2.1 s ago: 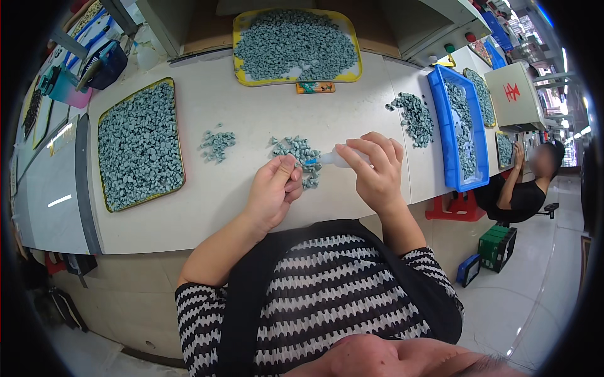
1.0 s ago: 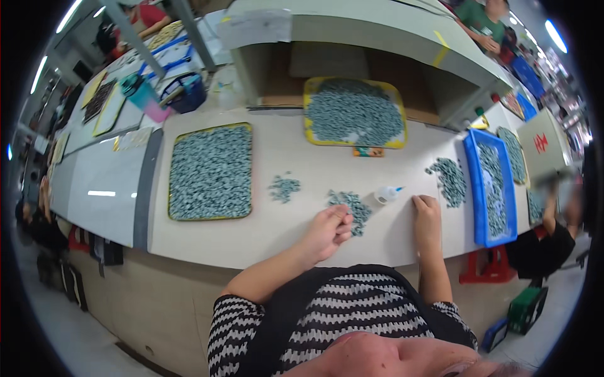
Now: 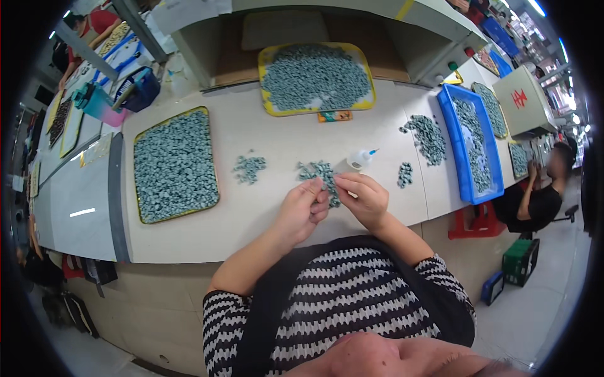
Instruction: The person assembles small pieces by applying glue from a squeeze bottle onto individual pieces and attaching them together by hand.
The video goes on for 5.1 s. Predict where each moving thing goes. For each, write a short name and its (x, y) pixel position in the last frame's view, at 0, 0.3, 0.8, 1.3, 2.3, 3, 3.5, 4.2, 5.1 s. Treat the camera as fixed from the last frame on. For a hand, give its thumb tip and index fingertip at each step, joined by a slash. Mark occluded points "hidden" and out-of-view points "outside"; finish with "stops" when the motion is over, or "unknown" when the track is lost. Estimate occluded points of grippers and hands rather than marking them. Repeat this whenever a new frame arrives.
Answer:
white squeeze glue bottle with blue tip: (359, 159) (359, 159) (359, 159) (359, 159) (361, 170) (353, 173) (350, 176) (350, 178) (363, 157)
small grey-green pieces: (322, 182) (326, 181) (320, 183) hidden hidden (318, 175) (314, 178) (316, 179) (336, 181)
left hand: (317, 178)/(320, 189) (317, 177)/(321, 186) (313, 179)/(315, 189) (310, 177)/(318, 184) (318, 178)/(322, 185) (307, 170)/(317, 183) (302, 167)/(313, 188) (305, 169)/(313, 190) (325, 170)/(333, 190)
right hand: (340, 188)/(339, 179) (335, 195)/(332, 183) (329, 199)/(326, 186) (356, 185)/(353, 179) (357, 176)/(363, 153) (357, 180)/(357, 159) (362, 178)/(358, 164) (366, 175)/(357, 166) (386, 161)/(391, 144)

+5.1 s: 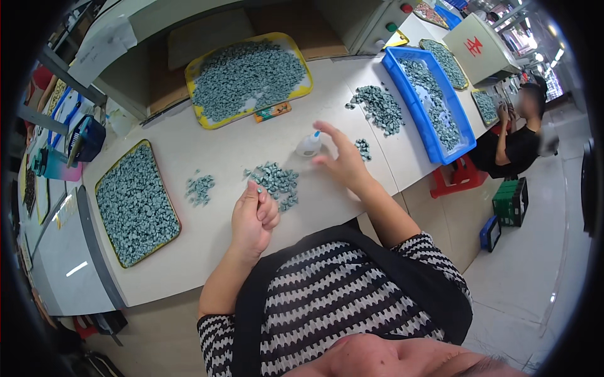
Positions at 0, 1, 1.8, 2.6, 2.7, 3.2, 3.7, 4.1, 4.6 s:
orange and green lighter: (273, 112) (273, 112) (273, 112) (273, 112) (273, 112) (273, 112) (273, 112) (273, 112) (290, 115)
small grey-green pieces: (261, 189) (254, 198) (254, 197) (243, 204) (241, 204) (243, 205) hidden hidden hidden
left hand: (246, 181)/(260, 201) (245, 186)/(253, 209) (243, 188)/(250, 212) (234, 193)/(243, 212) (232, 194)/(243, 211) (236, 197)/(246, 213) (237, 191)/(248, 212) (234, 195)/(243, 215) (245, 195)/(253, 213)
right hand: (318, 149)/(319, 129) (308, 177)/(303, 168) (266, 202)/(260, 194) (254, 211)/(246, 204) (252, 211)/(244, 205) (250, 209)/(244, 205) (329, 104)/(320, 94) (292, 119)/(280, 113) (299, 123)/(289, 111)

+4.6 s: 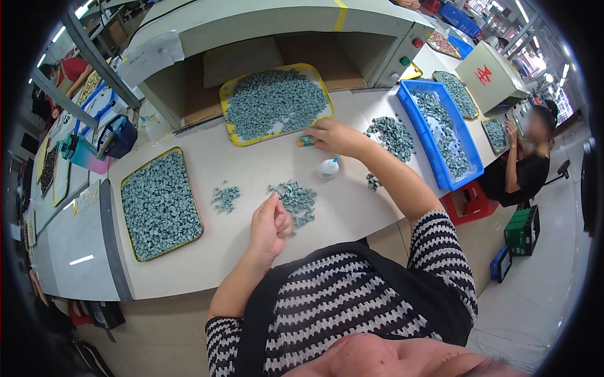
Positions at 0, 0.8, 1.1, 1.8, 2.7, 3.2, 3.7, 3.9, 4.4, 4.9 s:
orange and green lighter: (311, 140) (362, 148) (360, 152) (359, 151) (346, 135) (352, 149) (352, 149) (352, 150) (332, 132) (316, 135)
right hand: (318, 144)/(311, 134) (358, 143)/(358, 140) (352, 144)/(358, 142) (351, 143)/(357, 142) (343, 129)/(342, 130) (343, 141)/(346, 134) (346, 140)/(347, 134) (345, 141)/(347, 135) (333, 137)/(328, 125) (329, 133)/(321, 121)

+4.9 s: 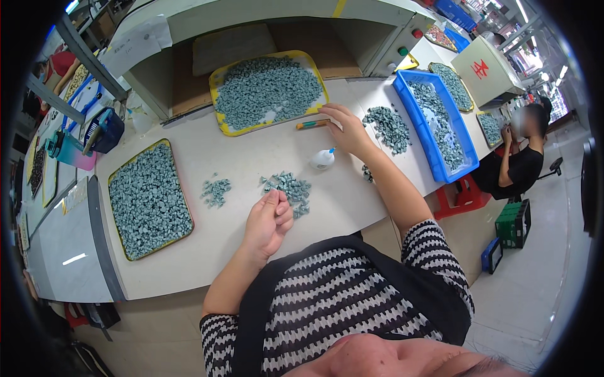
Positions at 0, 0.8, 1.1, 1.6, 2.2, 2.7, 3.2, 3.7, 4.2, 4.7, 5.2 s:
white squeeze glue bottle with blue tip: (324, 158) (324, 158) (324, 158) (327, 158) (315, 176) (309, 180) (307, 183) (307, 184) (321, 156) stops
small grey-green pieces: hidden hidden hidden hidden (270, 191) (267, 190) (267, 192) (266, 193) (283, 190) (290, 191) (298, 191)
left hand: (274, 192)/(282, 198) (283, 196)/(291, 189) (279, 190)/(287, 191) (279, 189)/(286, 184) (261, 181)/(272, 197) (259, 183)/(265, 202) (258, 184)/(264, 202) (257, 184)/(263, 202) (275, 183)/(282, 200) (267, 184)/(273, 205) (268, 193)/(272, 219)
right hand: (330, 124)/(322, 111) (331, 126)/(321, 116) (343, 157)/(329, 140) (320, 168)/(321, 152) (310, 185)/(307, 163) (311, 185)/(304, 170) (308, 185)/(299, 173) (309, 186)/(300, 172) (318, 165)/(319, 144) (362, 156)/(360, 151) (364, 162)/(362, 157)

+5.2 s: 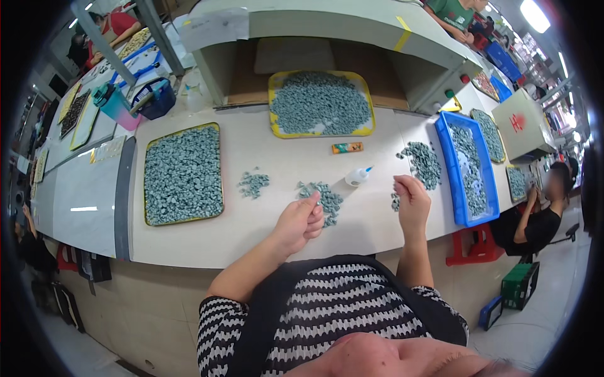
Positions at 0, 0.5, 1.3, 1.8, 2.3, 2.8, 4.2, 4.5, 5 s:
white squeeze glue bottle with blue tip: (357, 177) (357, 177) (357, 177) (357, 177) (357, 177) (358, 181) (357, 191) (354, 193) (352, 194)
small grey-green pieces: (339, 197) (347, 198) (331, 193) (324, 195) hidden hidden (323, 188) stops
left hand: (314, 192)/(312, 214) (340, 191)/(340, 208) (324, 186)/(327, 202) (317, 187)/(320, 202) (309, 183)/(315, 198) (345, 196)/(348, 201) (317, 181)/(321, 190) stops
right hand: (398, 184)/(397, 179) (353, 204)/(357, 196) (334, 203)/(334, 194) (327, 202)/(326, 194) (348, 189)/(347, 181) (370, 186)/(374, 167) (360, 191)/(362, 175) (360, 191)/(358, 177) (358, 191)/(355, 177)

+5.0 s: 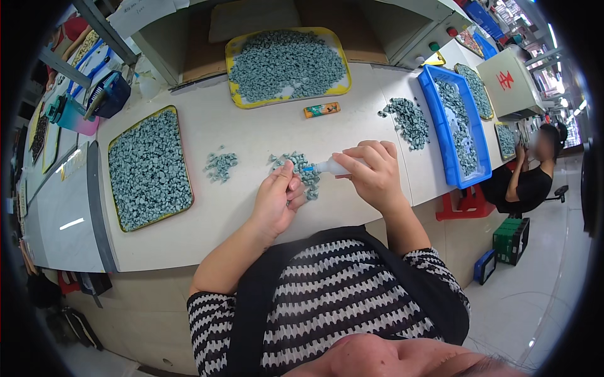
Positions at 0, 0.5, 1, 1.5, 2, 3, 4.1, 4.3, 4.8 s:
white squeeze glue bottle with blue tip: (334, 166) (352, 144) (345, 143) stops
small grey-green pieces: (295, 172) hidden hidden hidden hidden (302, 179) (290, 185) (290, 184) (294, 176)
left hand: (288, 162)/(292, 177) (294, 163)/(301, 178) (301, 163)/(305, 177) (314, 171)/(317, 185) (320, 174)/(323, 188) (293, 170)/(296, 183) (281, 175)/(283, 188) (283, 174)/(284, 187) (282, 170)/(286, 183)
right hand: (343, 173)/(338, 156) (353, 152)/(358, 133) (390, 156)/(387, 149) (397, 157)/(397, 150) (358, 178)/(358, 166) (310, 187)/(309, 177) (296, 189)/(294, 183) (293, 188)/(295, 183) (299, 182)/(299, 175)

